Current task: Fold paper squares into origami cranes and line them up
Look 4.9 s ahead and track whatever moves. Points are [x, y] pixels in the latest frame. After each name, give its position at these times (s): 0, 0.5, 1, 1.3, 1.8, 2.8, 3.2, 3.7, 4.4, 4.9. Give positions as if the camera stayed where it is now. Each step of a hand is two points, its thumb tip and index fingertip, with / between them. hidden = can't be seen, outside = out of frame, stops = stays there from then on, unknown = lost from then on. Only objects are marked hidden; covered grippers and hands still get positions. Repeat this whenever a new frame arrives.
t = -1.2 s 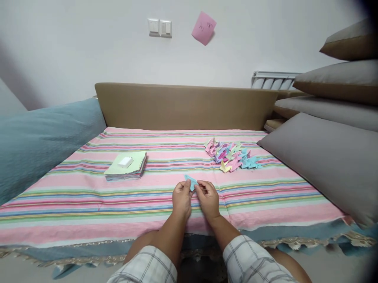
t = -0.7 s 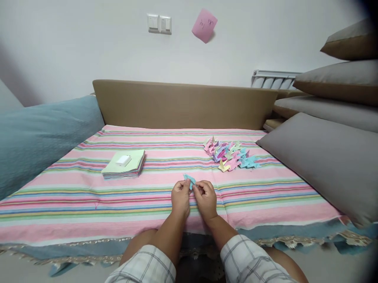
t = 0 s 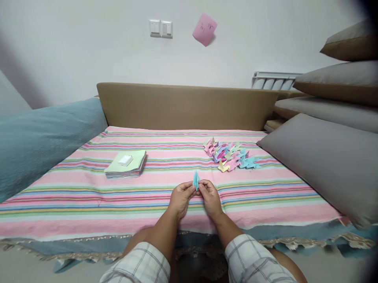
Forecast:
light blue origami crane: [196, 181] [196, 181] [197, 182] [197, 183] [196, 182] [196, 184] [196, 185] [194, 187] [194, 188] [195, 190]
left hand: [197, 187]/[194, 183] [195, 185]/[192, 183] [197, 188]/[192, 183] [196, 186]/[191, 183] [198, 187]/[191, 186] [194, 184]/[191, 187] [194, 183]/[191, 185] [197, 185]/[193, 188] [195, 186]/[193, 188] [197, 187]/[193, 192]
right hand: [199, 186]/[199, 184] [197, 186]/[199, 185] [200, 184]/[201, 184] [199, 184]/[200, 184] [198, 184]/[200, 184] [195, 188]/[198, 186] [194, 188]/[199, 186] [192, 192]/[197, 188] [198, 187]/[198, 189] [197, 189]/[199, 191]

